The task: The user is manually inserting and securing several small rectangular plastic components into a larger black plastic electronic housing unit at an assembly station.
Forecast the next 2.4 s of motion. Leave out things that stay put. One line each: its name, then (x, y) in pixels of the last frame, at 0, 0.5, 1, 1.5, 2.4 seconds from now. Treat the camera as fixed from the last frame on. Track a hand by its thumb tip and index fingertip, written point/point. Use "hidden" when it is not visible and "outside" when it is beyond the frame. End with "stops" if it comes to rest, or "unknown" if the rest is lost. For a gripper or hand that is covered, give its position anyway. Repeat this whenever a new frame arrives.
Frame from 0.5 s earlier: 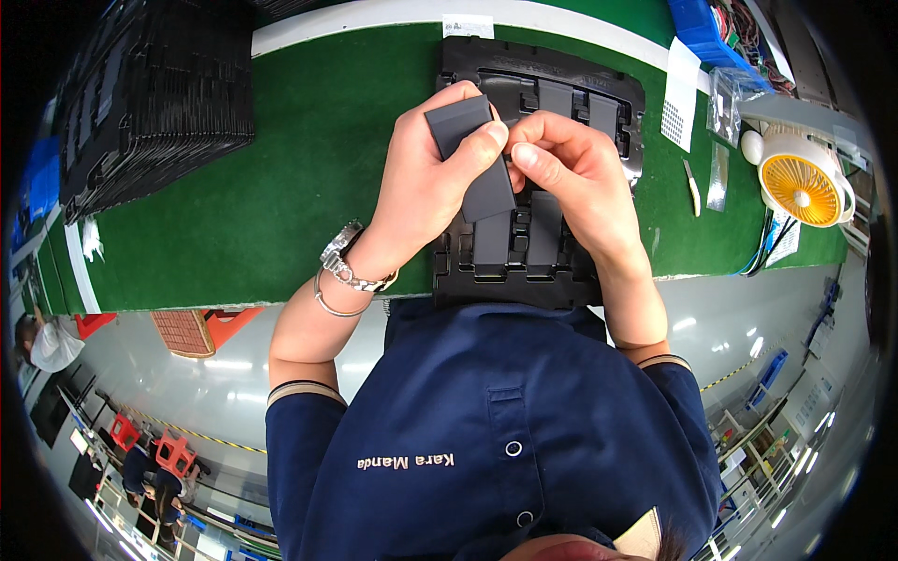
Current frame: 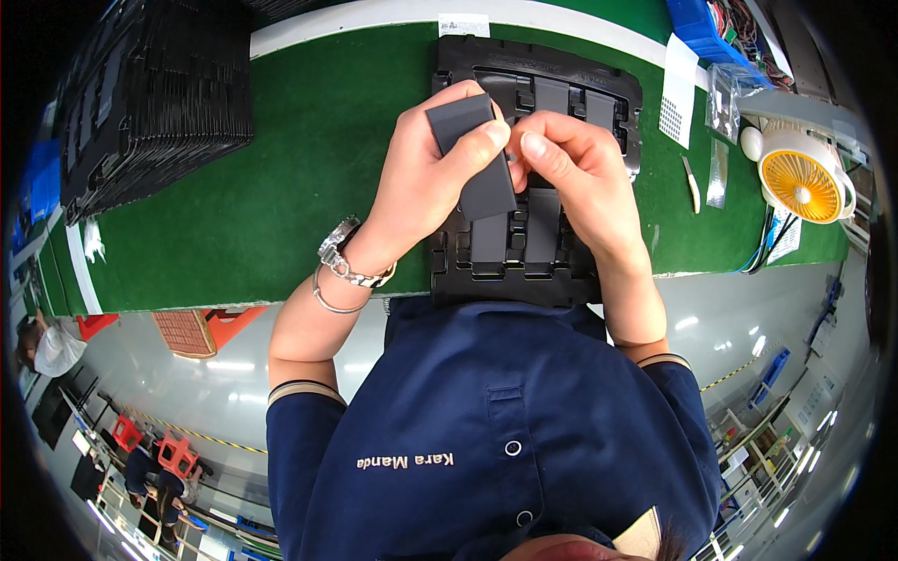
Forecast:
dark gray rectangular plastic component: (473, 157) (487, 168) (512, 107) (494, 120) (494, 101)
dark gray rectangular plastic component: (551, 101) (551, 101) (551, 101) (551, 121) (461, 160)
left hand: (505, 125)/(495, 141) (513, 118)/(506, 154) (491, 107)/(453, 57) (495, 145)/(501, 99) (491, 116)/(476, 136)
right hand: (517, 141)/(507, 157) (513, 156)/(516, 171) (530, 82)/(519, 57) (558, 146)/(555, 97) (514, 146)/(501, 154)

